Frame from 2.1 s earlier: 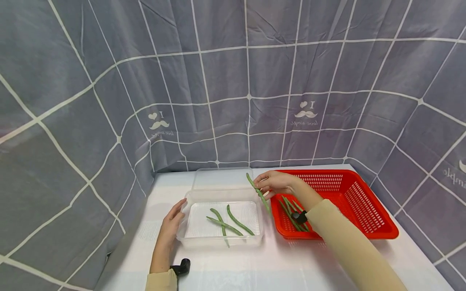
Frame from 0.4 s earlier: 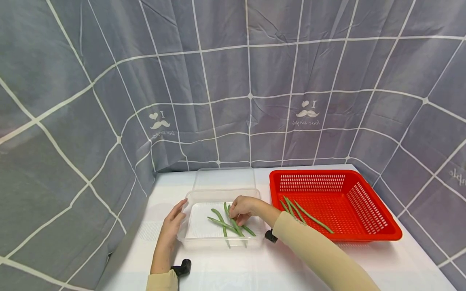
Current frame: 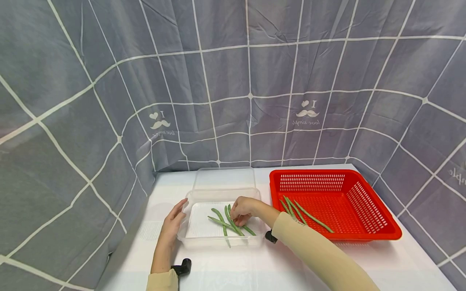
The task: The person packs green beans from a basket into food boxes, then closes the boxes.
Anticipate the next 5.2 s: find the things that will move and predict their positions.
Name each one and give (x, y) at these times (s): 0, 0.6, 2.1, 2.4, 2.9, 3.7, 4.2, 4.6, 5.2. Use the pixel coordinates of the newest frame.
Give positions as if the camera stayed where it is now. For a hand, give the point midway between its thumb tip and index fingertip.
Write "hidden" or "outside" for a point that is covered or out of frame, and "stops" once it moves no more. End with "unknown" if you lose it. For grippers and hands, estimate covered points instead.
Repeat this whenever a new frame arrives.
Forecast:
green bean: (313, 217) (313, 217) (313, 217) (313, 217) (313, 217) (313, 217) (314, 219) (310, 216) (297, 205)
right hand: (229, 220) (229, 205) (283, 190) (294, 194) (309, 202) (303, 213) (303, 214) (301, 209) (286, 193)

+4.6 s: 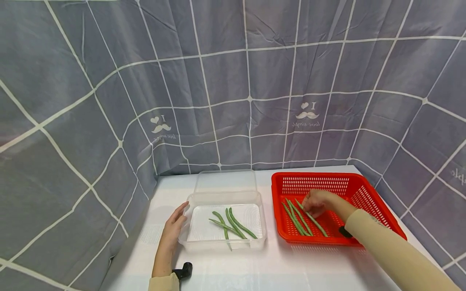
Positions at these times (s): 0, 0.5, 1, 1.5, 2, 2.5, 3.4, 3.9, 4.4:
green bean: (312, 218) (297, 207) (272, 198) (244, 201) (237, 213) (234, 220) (230, 227) stops
right hand: (303, 211) (287, 195) (264, 185) (236, 189) (228, 202) (226, 213) (229, 200) (267, 183) (292, 189)

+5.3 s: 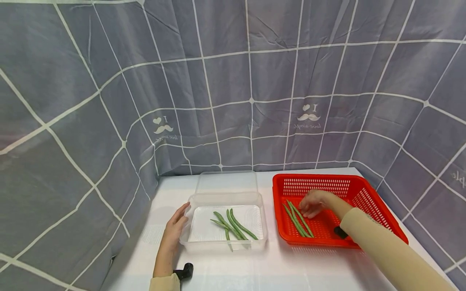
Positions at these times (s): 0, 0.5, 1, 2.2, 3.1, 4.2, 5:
green bean: (301, 218) (301, 218) (302, 219) (274, 197) (231, 206) (230, 222) (231, 224)
right hand: (297, 211) (296, 214) (296, 212) (264, 187) (223, 197) (220, 215) (224, 206)

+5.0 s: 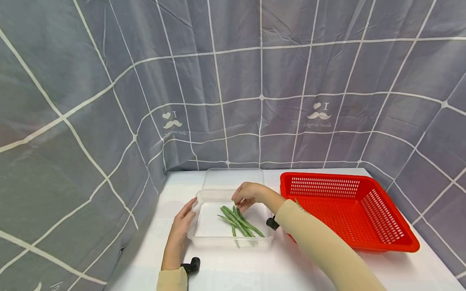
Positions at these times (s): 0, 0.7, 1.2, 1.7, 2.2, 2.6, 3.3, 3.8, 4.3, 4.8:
green bean: (305, 220) (305, 220) (305, 220) (305, 220) (305, 220) (305, 220) (305, 220) (308, 219) (301, 208) (284, 197)
right hand: (231, 203) (262, 182) (290, 186) (302, 195) (305, 206) (303, 208) (298, 210) (297, 207) (289, 195) (273, 184)

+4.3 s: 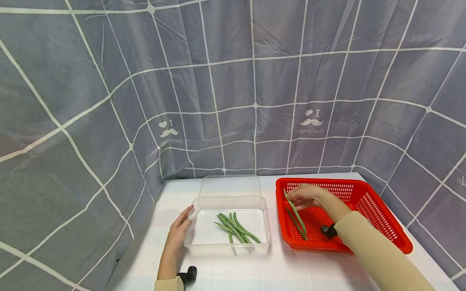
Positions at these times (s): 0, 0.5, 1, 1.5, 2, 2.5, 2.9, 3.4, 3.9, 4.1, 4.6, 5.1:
green bean: (296, 213) (279, 201) (253, 201) (243, 213) (241, 222) (238, 225) stops
right hand: (284, 200) (268, 189) (243, 188) (232, 200) (230, 210) (228, 215) (230, 211) (248, 194) (277, 194) (285, 200) (294, 211) (293, 216)

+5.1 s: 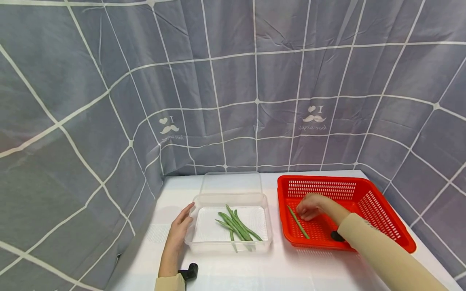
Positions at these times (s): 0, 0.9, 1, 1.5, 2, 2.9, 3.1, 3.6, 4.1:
green bean: (299, 223) (298, 223) (298, 223) (298, 221) (298, 213) (264, 199) (248, 199) (229, 212) (235, 217)
right hand: (294, 214) (291, 217) (292, 217) (291, 213) (289, 200) (255, 184) (240, 186) (222, 195) (228, 205)

